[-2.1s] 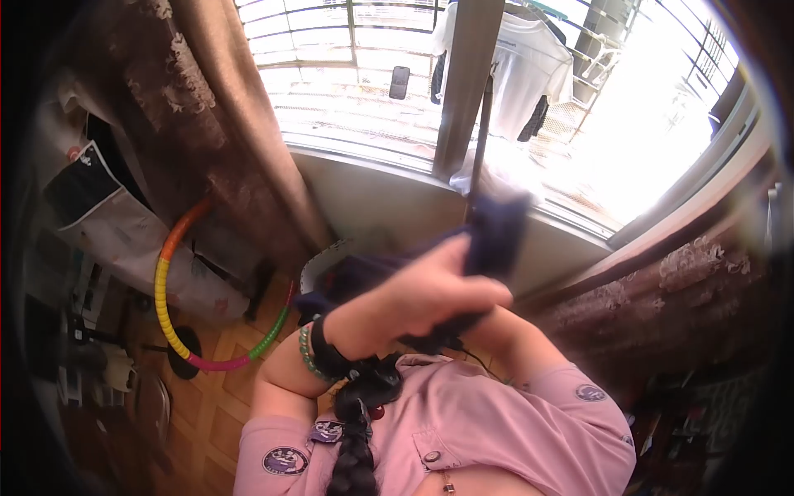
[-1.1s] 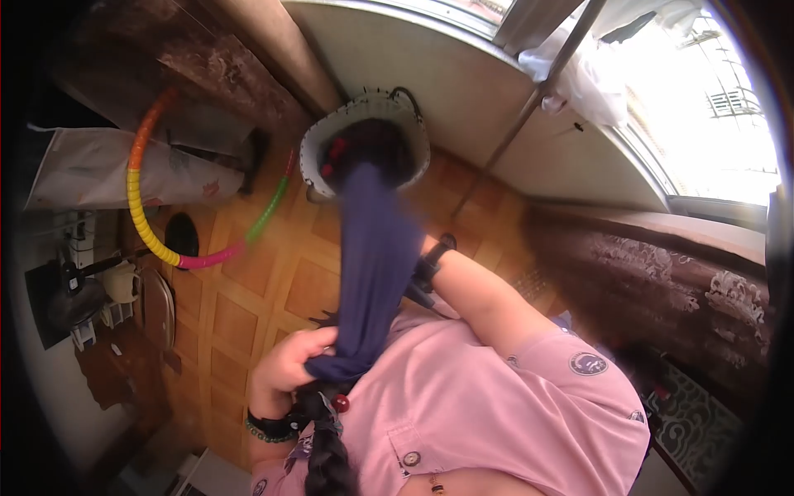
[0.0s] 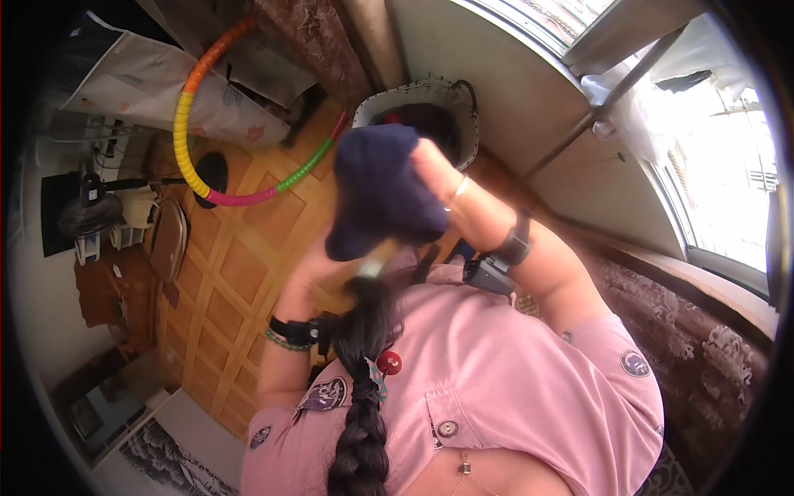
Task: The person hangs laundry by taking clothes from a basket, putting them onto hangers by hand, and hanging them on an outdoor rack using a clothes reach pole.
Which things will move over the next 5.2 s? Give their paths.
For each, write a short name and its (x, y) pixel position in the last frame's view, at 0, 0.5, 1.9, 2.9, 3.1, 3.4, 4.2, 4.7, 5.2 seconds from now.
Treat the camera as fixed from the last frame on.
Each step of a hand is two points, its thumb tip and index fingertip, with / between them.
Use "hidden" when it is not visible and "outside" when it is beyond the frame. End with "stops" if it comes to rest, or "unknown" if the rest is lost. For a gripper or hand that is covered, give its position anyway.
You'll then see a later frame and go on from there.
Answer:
navy blue shirt: (382, 188) (406, 177) (493, 238) (379, 236) (358, 224) (331, 191) (367, 192) (572, 191) (592, 197)
left hand: (363, 240)/(360, 199) (284, 225)/(310, 208) (462, 309)/(457, 301) (321, 282)/(335, 272) (275, 258)/(289, 253) (296, 229)/(302, 230) (368, 152)/(344, 108) (520, 132)/(527, 131) (572, 177)/(574, 171)
right hand: (382, 138)/(360, 147) (492, 71)/(506, 79) (479, 130)/(490, 118) (415, 222)/(412, 206) (415, 230)/(409, 217) (431, 188)/(435, 166) (346, 180)/(354, 184) (633, 195)/(624, 183) (700, 169)/(702, 172)

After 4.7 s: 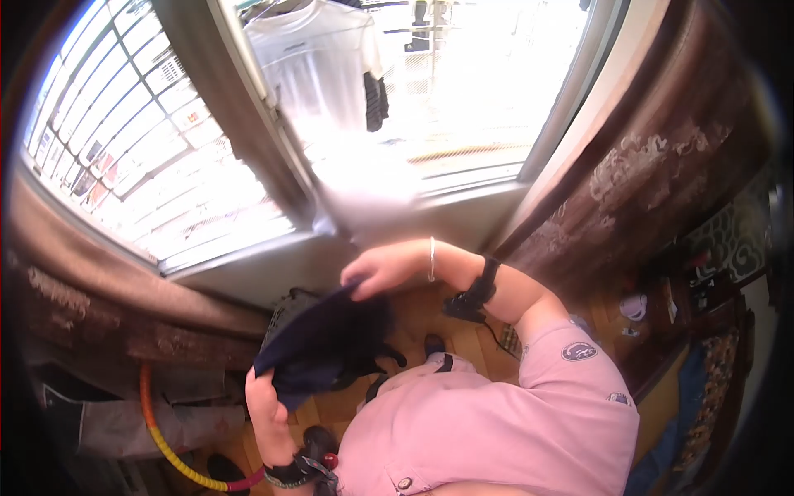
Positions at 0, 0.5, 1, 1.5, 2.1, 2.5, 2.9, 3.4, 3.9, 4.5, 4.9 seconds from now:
navy blue shirt: (325, 345) (368, 309) (353, 313) (303, 308) (271, 342) (272, 332) (265, 281) (277, 291) (332, 312) (293, 286) (293, 296)
blue wire hanger: hidden hidden (435, 146) (465, 117) (446, 169) (355, 265) (299, 216) (356, 214) (338, 198) (256, 130) (258, 140)
left hand: (271, 352)/(276, 345) (327, 330)/(326, 324) (302, 313)/(298, 319) (266, 295)/(264, 300) (228, 276)/(235, 275) (229, 246)/(238, 242) (171, 193)/(186, 185) (337, 323)/(331, 305) (244, 258)/(242, 240) (153, 254)/(153, 241) (173, 280)/(166, 268)
right hand: (357, 295)/(353, 290) (461, 125)/(465, 122) (466, 132)/(467, 131) (469, 122)/(472, 123) (495, 153)/(460, 166) (481, 189)/(436, 236) (348, 249)/(352, 255) (334, 220)/(340, 230) (344, 202)/(356, 189) (420, 210)/(401, 108) (310, 166)/(309, 120)

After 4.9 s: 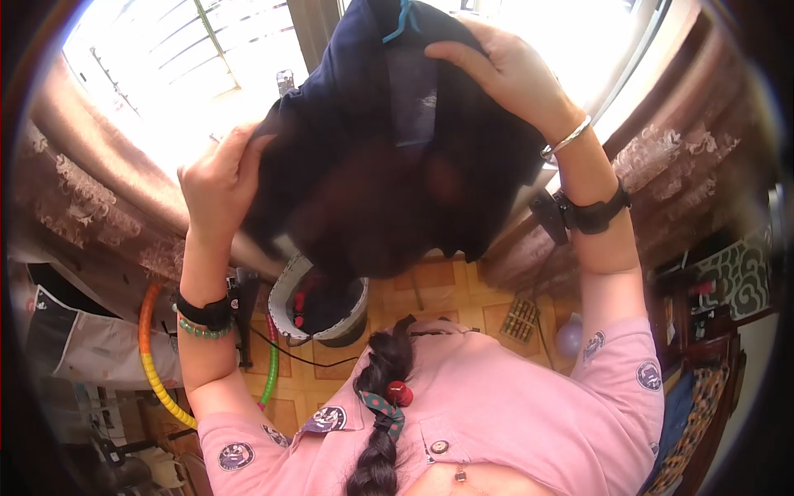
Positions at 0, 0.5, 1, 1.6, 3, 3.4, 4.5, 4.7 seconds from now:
navy blue shirt: (385, 155) (352, 176) (238, 232) (252, 184) hidden hidden hidden hidden
blue wire hanger: (399, 30) (309, 115) (176, 176) (261, 60) hidden hidden hidden hidden
forked clothes reach pole: (375, 156) (375, 156) (379, 141) (367, 186) hidden outside hidden hidden
left hand: (261, 133)/(261, 118) (202, 223)/(199, 214) (133, 306)/(126, 302) (153, 205)/(150, 198) unknown
right hand: (438, 52)/(432, 32) (432, 115)/(403, 101) (366, 132)/(372, 124) (358, 224)/(370, 216) unknown

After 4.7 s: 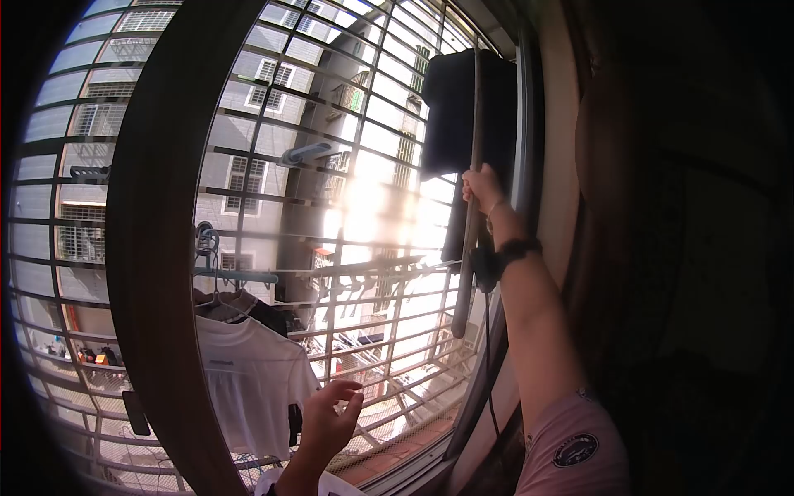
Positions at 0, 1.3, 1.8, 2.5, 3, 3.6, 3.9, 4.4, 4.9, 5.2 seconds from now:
navy blue shirt: (465, 114) (486, 124) (486, 124) hidden hidden hidden hidden hidden hidden hidden
forked clothes reach pole: (473, 198) (472, 202) (444, 352) outside outside outside outside stops
left hand: (360, 395)/(357, 386) (389, 393)/(383, 390) (409, 457)/(394, 449) unknown
right hand: (465, 171)/(470, 167) (468, 173)/(473, 172) (427, 305)/(429, 296) (416, 441)/(413, 451) outside outside outside unknown

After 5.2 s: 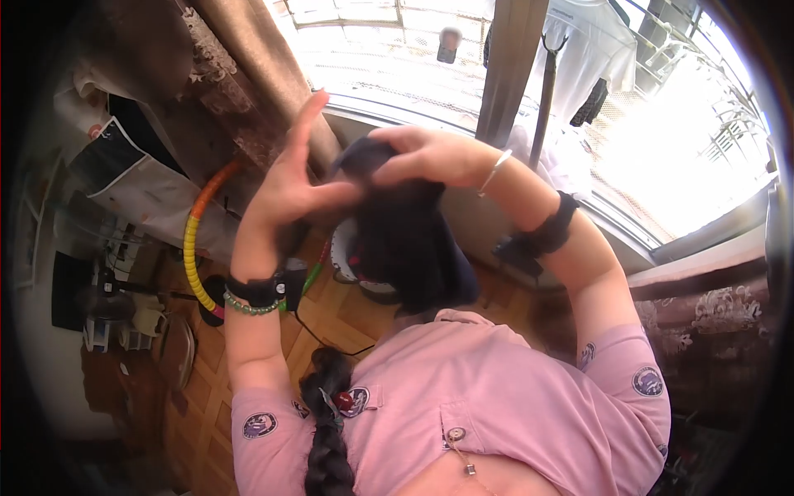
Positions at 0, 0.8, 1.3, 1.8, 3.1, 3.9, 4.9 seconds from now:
black polo shirt: (403, 229) (384, 213) (351, 185) (376, 229) (444, 207) (477, 182) (406, 172)
pink wire hanger: hidden hidden hidden hidden hidden (628, 172) (649, 201)
left hand: (348, 175)/(333, 99) (345, 155)/(338, 151) (246, 115)/(253, 112) (321, 226)/(328, 221) (405, 166)/(405, 155) (422, 117)/(425, 105) (415, 82)/(415, 76)
right hand: (385, 172)/(363, 156) (465, 136)/(455, 137) (392, 56)/(395, 46) (430, 233)/(431, 229) (628, 186)/(633, 181) (621, 189)/(620, 187) (691, 194)/(667, 182)

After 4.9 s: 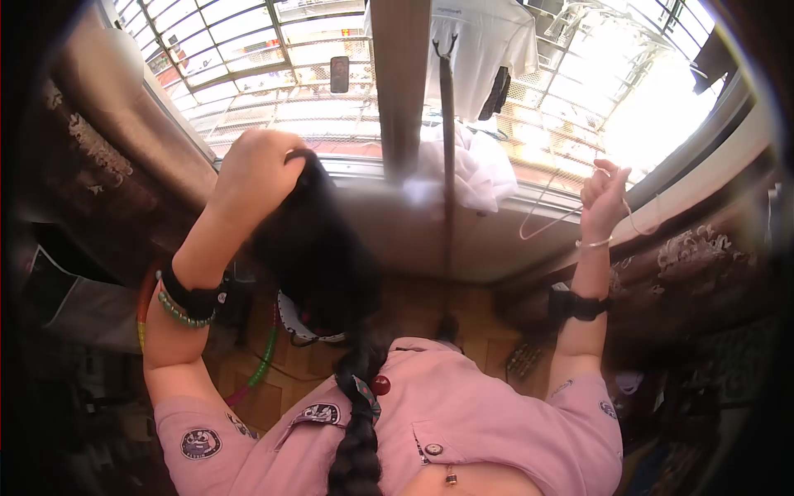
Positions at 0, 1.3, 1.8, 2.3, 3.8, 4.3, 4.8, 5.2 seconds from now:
forked clothes reach pole: (449, 180) (449, 180) (449, 180) (449, 180) (449, 180) (449, 180) (451, 178) (481, 174)
black polo shirt: (316, 248) (369, 274) (344, 240) (337, 221) (296, 234) (258, 217) (239, 196) (254, 184)
pink wire hanger: (581, 186) (405, 158) (473, 102) (354, 81) (302, 151) (229, 109) (161, 74) (211, 55)
left hand: (296, 152)/(295, 142) (314, 195)/(317, 176) (253, 163)/(247, 132) (217, 158)/(222, 139) (100, 135)/(96, 109) (54, 131)/(50, 112) (94, 192)/(91, 173) (138, 165)/(138, 154)
right hand: (626, 164)/(596, 160) (365, 182)/(398, 195) (424, 112)/(438, 142) (510, 100)/(498, 93) (469, 199)/(477, 169) (413, 333)/(391, 323) (442, 156)/(449, 147) (454, 202)/(458, 201)

